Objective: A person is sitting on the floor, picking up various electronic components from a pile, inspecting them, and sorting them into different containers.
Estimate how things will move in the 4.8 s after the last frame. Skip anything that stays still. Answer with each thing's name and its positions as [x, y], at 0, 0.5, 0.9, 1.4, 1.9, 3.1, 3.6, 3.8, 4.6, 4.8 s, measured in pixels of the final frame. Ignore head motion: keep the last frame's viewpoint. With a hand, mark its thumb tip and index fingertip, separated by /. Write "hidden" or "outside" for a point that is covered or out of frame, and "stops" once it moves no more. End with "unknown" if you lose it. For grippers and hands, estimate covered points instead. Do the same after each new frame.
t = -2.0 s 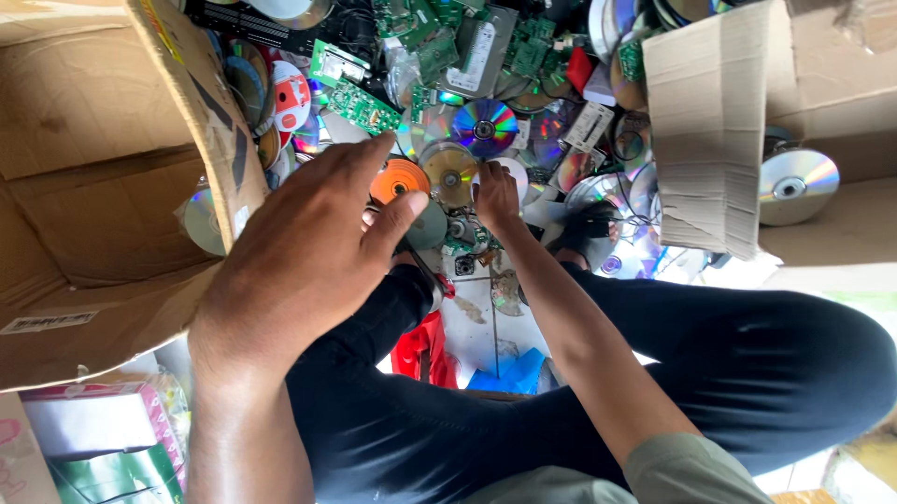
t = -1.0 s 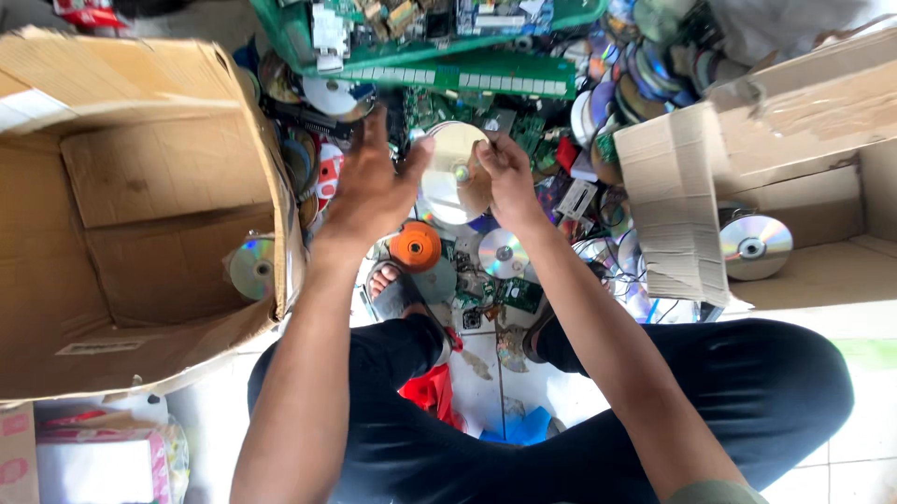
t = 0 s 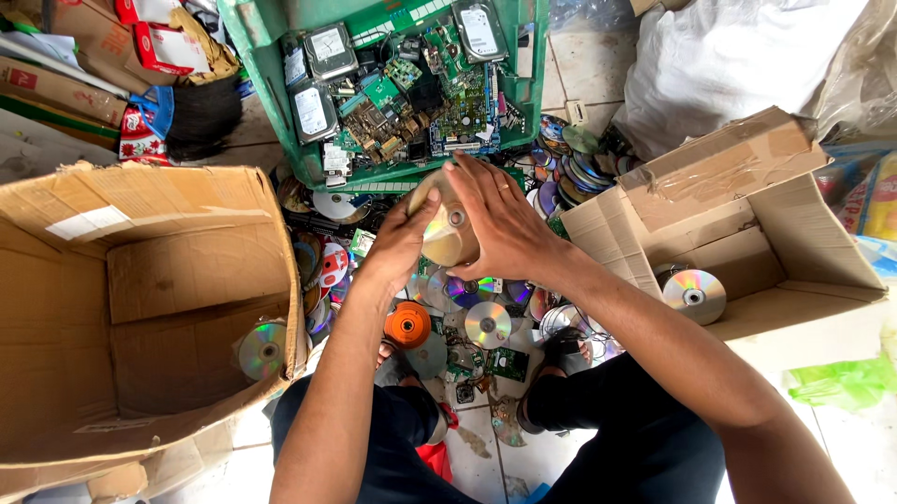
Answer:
stack of gold discs with white label: [448, 218] [440, 196] [459, 177] [470, 217] [383, 187] [267, 355] [260, 349] stops
left hand: [438, 186]/[448, 192] [398, 170]/[427, 182] [414, 180]/[438, 174] [444, 210]/[440, 192] [357, 187]/[353, 179] [271, 358]/[251, 313] [259, 265]/[239, 252] [359, 241]/[344, 209] [406, 286]/[399, 276] [401, 288]/[392, 264]
right hand: [458, 266]/[443, 163] [447, 250]/[440, 204] [496, 178]/[488, 174] [495, 176]/[484, 170] [494, 188]/[491, 169] [526, 220]/[522, 208] [524, 241]/[518, 222] [526, 250]/[527, 238] [493, 336]/[502, 317] [489, 334]/[499, 327]

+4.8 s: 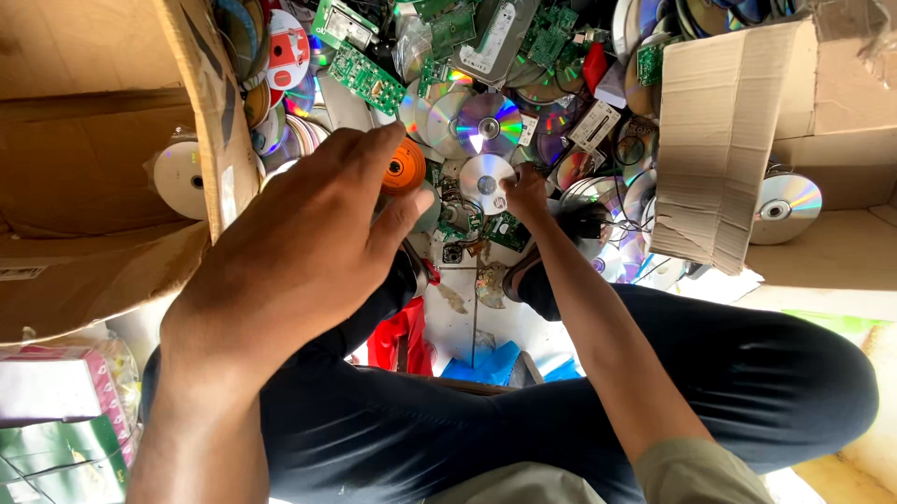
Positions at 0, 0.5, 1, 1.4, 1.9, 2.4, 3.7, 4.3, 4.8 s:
WD laptop hard drive: [507, 232] [505, 227] [508, 198] [535, 73] outside outside hidden outside hidden
stack of silver discs with blue label: [486, 183] [504, 158] stops
left hand: [419, 199]/[402, 128] [447, 204]/[428, 130] [462, 188]/[442, 107] [472, 110]/[460, 35] outside outside outside outside outside
right hand: [503, 183]/[518, 176] [493, 230]/[518, 203] [501, 213]/[526, 181] [553, 81]/[534, 61] outside outside outside [700, 9]/outside outside

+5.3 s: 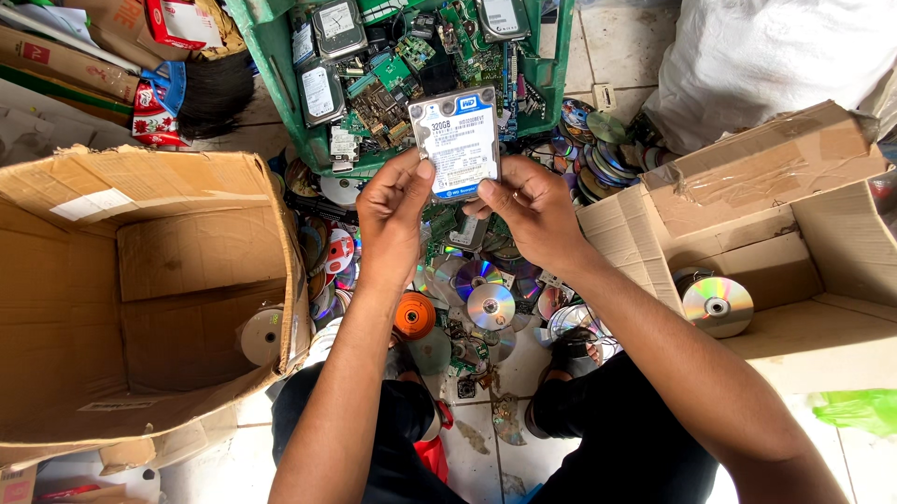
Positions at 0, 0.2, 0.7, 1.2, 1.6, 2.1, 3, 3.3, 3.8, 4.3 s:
WD laptop hard drive: [457, 143] [460, 141] [460, 143] [454, 147] [452, 154] [457, 151] [407, 189] [421, 195] [470, 215] [439, 237]
left hand: [431, 165]/[435, 141] [446, 180]/[435, 140] [454, 187]/[434, 140] [447, 173]/[434, 139] [461, 174]/[440, 155] [453, 177]/[439, 150] [348, 176]/[434, 148] [480, 210]/[426, 154] [490, 219]/[483, 185] [447, 200]/[395, 221]
right hand: [478, 186]/[470, 176] [480, 184]/[473, 172] [479, 183]/[472, 172] [475, 187]/[469, 176] [474, 191]/[467, 178] [477, 188]/[469, 175] [433, 241]/[426, 213] [496, 201]/[475, 186] [479, 265]/[462, 179] [473, 292]/[462, 214]

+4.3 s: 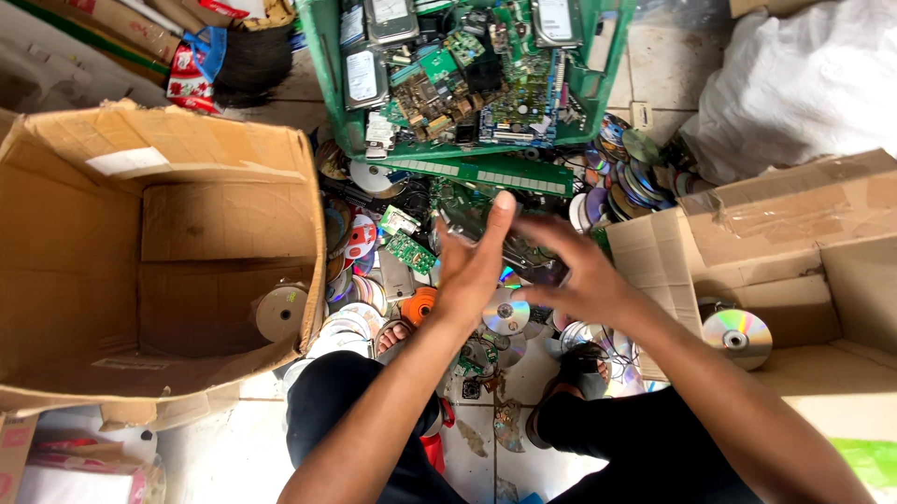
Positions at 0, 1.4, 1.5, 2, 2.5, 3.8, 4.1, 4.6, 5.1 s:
WD laptop hard drive: [498, 238] [419, 98] stops
stack of silver discs with blue label: [505, 311] [505, 311] [505, 311] [505, 311] [505, 311] [483, 305] [482, 309] [484, 288] [504, 246]
right hand: [517, 297]/[513, 217] [474, 146]/[472, 131] [500, 192]/[497, 180] [523, 316]/[524, 321] [495, 250]/[493, 256] [480, 294]/[490, 270] [481, 299]/[490, 280] [495, 272]/[500, 276] [523, 221]/[529, 210]

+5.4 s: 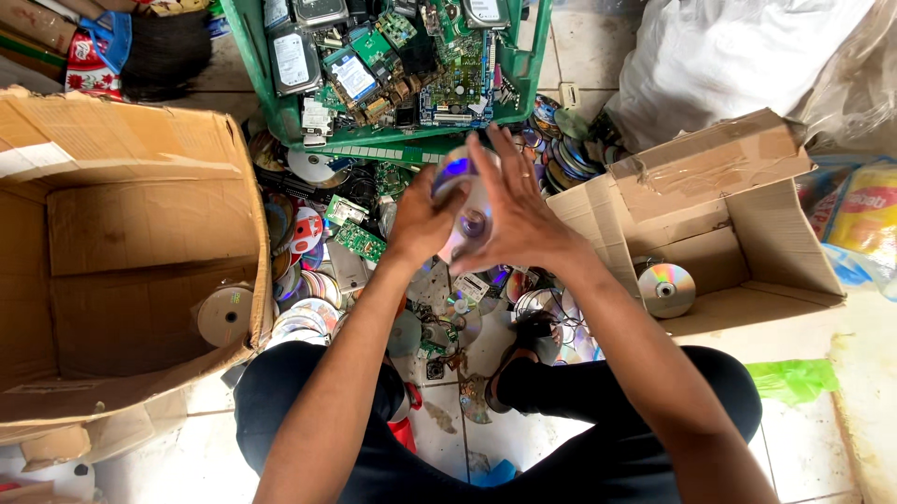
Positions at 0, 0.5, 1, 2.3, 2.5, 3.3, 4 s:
stack of silver discs with blue label: [464, 210] [457, 216] [474, 198] [455, 186] [451, 187] [457, 190] [450, 173]
left hand: [466, 182]/[457, 179] [458, 179]/[459, 184] [466, 172]/[464, 162] [420, 183]/[419, 157] [416, 189]/[417, 159] [421, 195]/[422, 161] [406, 162]/[432, 173]
right hand: [445, 254]/[478, 131] [449, 274]/[451, 145] [450, 250]/[486, 125] [465, 209]/[489, 111] [487, 169]/[478, 144] [478, 181]/[479, 168] [468, 200]/[460, 193]

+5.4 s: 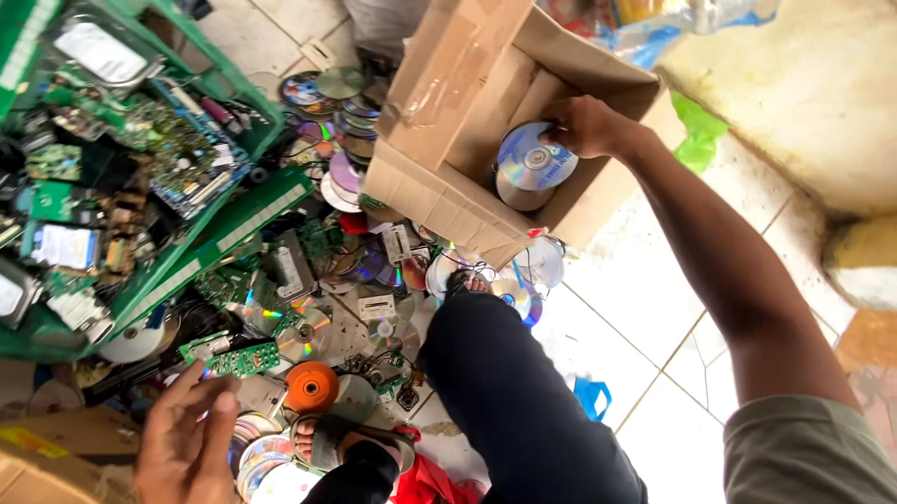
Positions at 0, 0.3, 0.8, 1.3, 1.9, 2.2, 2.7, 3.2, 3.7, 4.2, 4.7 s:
stack of silver discs with blue label: [537, 157] [527, 183] [524, 184] [525, 176] stops
white network switch with orange ports: [397, 244] [397, 244] [397, 244] [397, 244] [397, 244] [398, 242] [387, 257] [195, 327] [167, 319] stops
left hand: [235, 397]/[201, 363] [238, 369]/[215, 348] [249, 378]/[233, 355] [101, 434]/[86, 416] outside outside [9, 492]/outside [107, 432]/[78, 395] [84, 406]/[104, 373] [88, 385]/[103, 352] [61, 392]/[125, 360]
right hand: [540, 139]/[545, 129] [529, 169]/[533, 158] [534, 158]/[537, 156] [455, 174]/[445, 159] [342, 251]/[354, 237] [381, 268]/[392, 241] [386, 252]/[386, 255] [173, 279]/[177, 330] [131, 331]/[126, 309] [168, 345]/[114, 306] [155, 338]/[104, 324]

